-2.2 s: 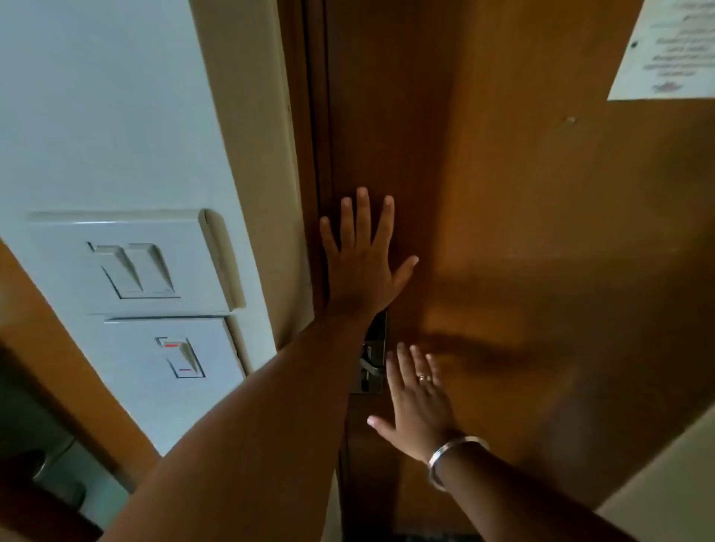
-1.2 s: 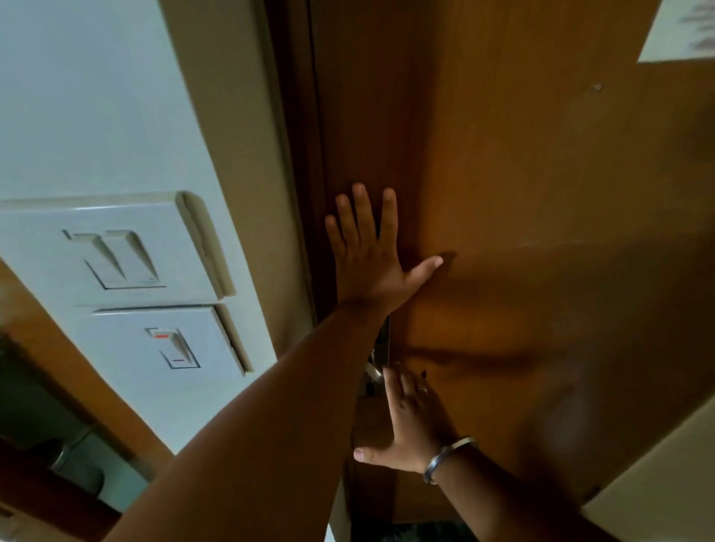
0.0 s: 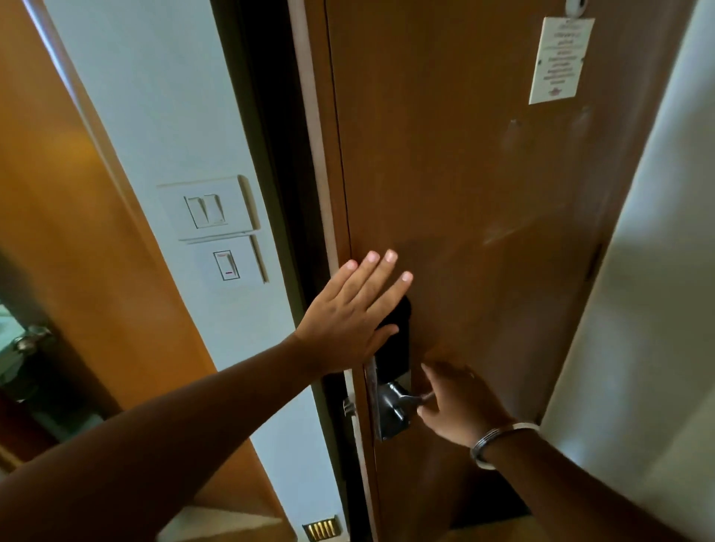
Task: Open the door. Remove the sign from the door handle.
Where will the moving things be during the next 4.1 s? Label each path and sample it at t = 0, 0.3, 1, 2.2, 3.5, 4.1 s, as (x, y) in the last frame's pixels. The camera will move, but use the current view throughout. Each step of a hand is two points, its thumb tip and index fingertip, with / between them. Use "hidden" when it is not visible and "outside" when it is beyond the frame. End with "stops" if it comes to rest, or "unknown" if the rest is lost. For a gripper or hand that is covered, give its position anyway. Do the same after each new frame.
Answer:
brown wooden door: (475, 240) (490, 252) (641, 264) outside outside outside
white do-not-disturb door hanger sign: hidden hidden (384, 433) (526, 530) (525, 379) (482, 445)
left hand: (399, 318)/(404, 266) (387, 331)/(385, 269) (475, 375)/(491, 326) outside/(544, 498) (523, 408)/(550, 344) (459, 442)/(472, 438)
right hand: (415, 400)/(418, 359) (414, 355)/(421, 300) (459, 385)/(516, 326) (561, 401)/(610, 310) (555, 401)/(644, 350) (522, 399)/(536, 388)

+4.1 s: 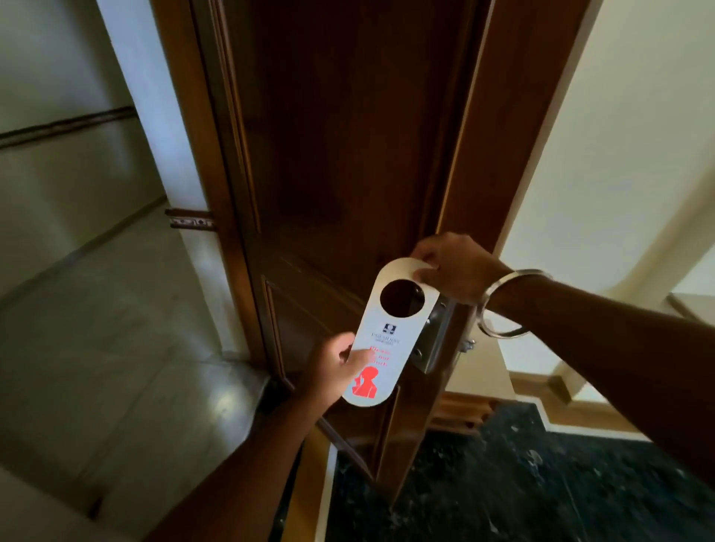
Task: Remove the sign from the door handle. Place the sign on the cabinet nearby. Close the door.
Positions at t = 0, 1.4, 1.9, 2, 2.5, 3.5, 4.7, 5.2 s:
brown wooden door: (352, 212) (352, 212) (352, 212) (352, 212) (352, 212) (360, 175) (163, 203) (89, 201)
white do-not-disturb door hanger sign: (389, 333) (495, 327) (467, 368) (465, 370) (465, 370) hidden hidden hidden
left hand: (373, 351)/(370, 343) (491, 331)/(490, 332) (460, 358)/(458, 360) (459, 355)/(456, 356) (448, 280)/(430, 265) (429, 220)/(403, 176) (151, 283)/(104, 224) (34, 305)/outside
right hand: (412, 271)/(406, 261) (511, 278)/(507, 277) (471, 325)/(466, 320) (471, 322)/(465, 315) (469, 267)/(457, 254) (450, 266)/(408, 260) (225, 367)/(170, 327) (150, 353)/(83, 321)

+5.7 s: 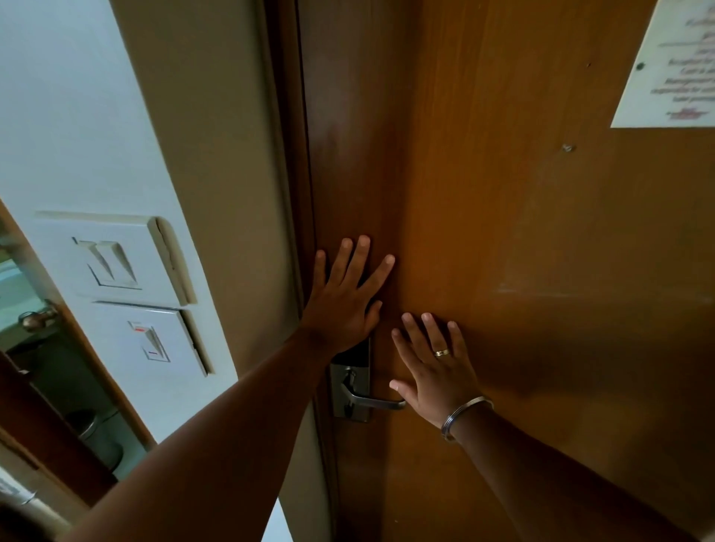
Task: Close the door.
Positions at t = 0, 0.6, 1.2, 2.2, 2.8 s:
brown wooden door: (508, 279) (513, 279) (516, 275) (540, 277) (540, 277)
left hand: (377, 300)/(385, 252) (378, 294)/(385, 246) (382, 289)/(386, 245) (375, 317)/(383, 256) (374, 309)/(386, 253)
right hand: (396, 388)/(401, 332) (397, 382)/(402, 327) (395, 377)/(402, 323) (423, 353)/(425, 293) (424, 356)/(431, 297)

